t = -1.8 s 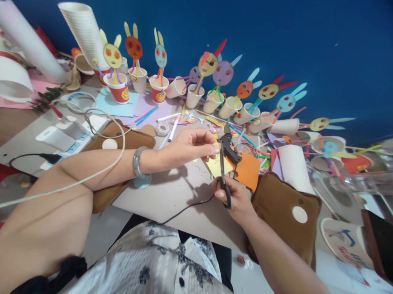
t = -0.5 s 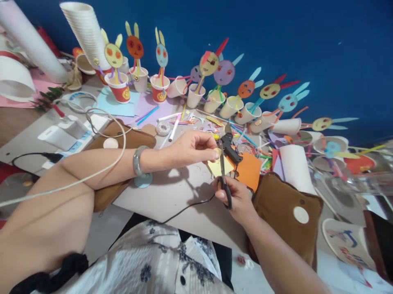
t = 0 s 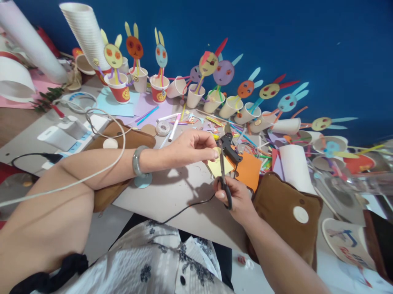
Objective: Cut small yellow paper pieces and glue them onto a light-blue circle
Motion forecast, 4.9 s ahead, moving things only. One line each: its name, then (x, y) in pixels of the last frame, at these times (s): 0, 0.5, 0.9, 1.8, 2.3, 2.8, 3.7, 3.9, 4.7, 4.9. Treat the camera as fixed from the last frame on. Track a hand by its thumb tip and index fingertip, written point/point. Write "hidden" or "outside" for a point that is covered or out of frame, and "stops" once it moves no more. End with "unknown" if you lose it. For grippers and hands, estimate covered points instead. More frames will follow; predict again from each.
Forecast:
left hand: (221, 156)/(212, 156) (220, 154)/(212, 154) (222, 153)/(212, 154) (218, 157)/(213, 158) (217, 156)/(214, 159) (217, 160)/(212, 163) (216, 163)/(213, 166) (216, 163)/(214, 166) (218, 160)/(214, 163) (218, 160)/(214, 162)

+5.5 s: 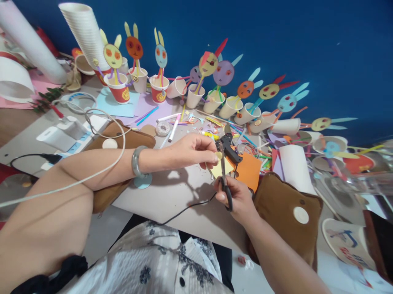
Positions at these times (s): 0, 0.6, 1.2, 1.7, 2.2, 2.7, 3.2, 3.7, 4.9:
left hand: (218, 159)/(212, 160) (219, 160)/(212, 160) (219, 160)/(212, 162) (217, 160)/(211, 161) (219, 160)/(209, 159) (217, 158)/(210, 158) (219, 148)/(211, 154) (223, 159)/(212, 157) (219, 156)/(210, 155)

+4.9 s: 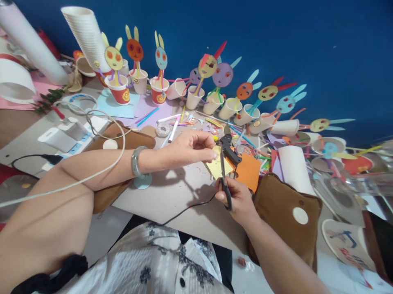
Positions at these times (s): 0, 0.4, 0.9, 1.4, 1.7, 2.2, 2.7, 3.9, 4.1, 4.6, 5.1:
black-handled scissors: (223, 178) (223, 178) (223, 178) (223, 178) (223, 177) (223, 178) (222, 177) (221, 177) (221, 177) (239, 171) (235, 170)
small yellow paper piece: (217, 150) (217, 149) (217, 147) (217, 147) (217, 147) (216, 148) (215, 146) (212, 150) (212, 150) (219, 150) (218, 173)
left hand: (218, 157)/(209, 156) (217, 154)/(208, 155) (215, 132)/(212, 148) (219, 150)/(210, 153) (219, 151)/(209, 154) (219, 149)/(209, 152) (216, 146)/(208, 151) (210, 150)/(207, 153) (211, 149)/(206, 153) (217, 148)/(216, 155) (217, 173)/(215, 179)
right hand: (212, 191)/(222, 197) (212, 191)/(222, 197) (212, 191)/(223, 197) (212, 190)/(221, 196) (211, 190)/(221, 196) (209, 191)/(221, 196) (210, 191)/(223, 197) (207, 191)/(223, 197) (207, 191)/(224, 197) (224, 182)/(224, 190) (215, 179)/(221, 184)

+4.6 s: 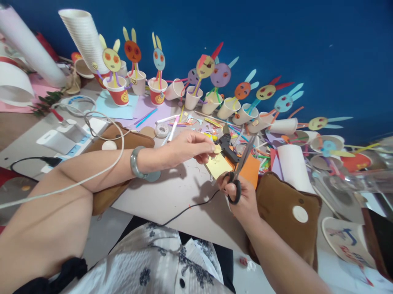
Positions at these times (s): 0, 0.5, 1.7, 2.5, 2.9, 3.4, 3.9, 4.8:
black-handled scissors: (238, 170) (234, 169) (233, 169) (232, 169) (226, 170) (230, 170) (227, 170) (222, 180)
small yellow paper piece: (217, 149) (217, 173) (213, 179) (213, 181) (217, 178) (213, 182) (213, 183) (213, 164)
left hand: (215, 148)/(214, 155) (216, 173)/(214, 179) (212, 180)/(211, 184) (211, 178)/(211, 180) (213, 177)/(214, 179) (209, 185)/(208, 186) (211, 184)/(209, 185) (210, 166)/(210, 168)
right hand: (223, 181)/(223, 189) (215, 179)/(221, 183) (211, 181)/(218, 185) (211, 181)/(218, 188) (209, 181)/(222, 188) (212, 181)/(222, 187) (208, 183)/(221, 187) (216, 197)/(223, 196)

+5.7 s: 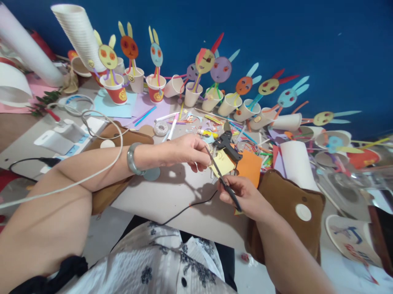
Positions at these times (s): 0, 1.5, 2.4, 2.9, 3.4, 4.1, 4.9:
black-handled scissors: (222, 178) (222, 177) (223, 178) (224, 178) (237, 164) (226, 162) (244, 161)
small yellow paper piece: (211, 162) (212, 160) (211, 159) (211, 159) (204, 155) hidden hidden
left hand: (209, 164)/(208, 166) (209, 162)/(207, 164) (207, 161)/(205, 162) (209, 161)/(205, 162) (200, 155)/(199, 159) (159, 159)/(161, 159) (187, 156)/(189, 158)
right hand: (216, 193)/(229, 196) (217, 189)/(225, 193) (217, 190)/(229, 195) (215, 188)/(233, 193) (222, 171)/(238, 180) (215, 173)/(233, 180) (230, 162)/(233, 166)

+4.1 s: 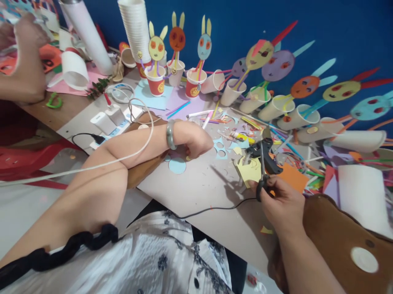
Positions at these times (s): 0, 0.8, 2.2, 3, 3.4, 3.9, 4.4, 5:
black-handled scissors: (263, 173) (289, 176) (268, 175) (266, 173) (273, 173) (274, 177) (278, 180) (262, 173)
small yellow paper piece: hidden hidden (247, 170) (244, 156) (248, 174) (248, 180) (252, 180) (260, 172)
left hand: (188, 154)/(192, 155) (218, 157)/(218, 160) (245, 172)/(249, 162) (240, 157)/(244, 155) (249, 173)/(247, 173) (251, 177)/(247, 183) (256, 185)/(247, 185) (261, 173)/(254, 171)
right hand: (247, 182)/(269, 194) (269, 174)/(272, 179) (249, 179)/(253, 185) (242, 181)/(251, 186) (247, 181)/(248, 184) (243, 183)/(252, 189) (248, 183)/(247, 186) (245, 183)/(248, 192)

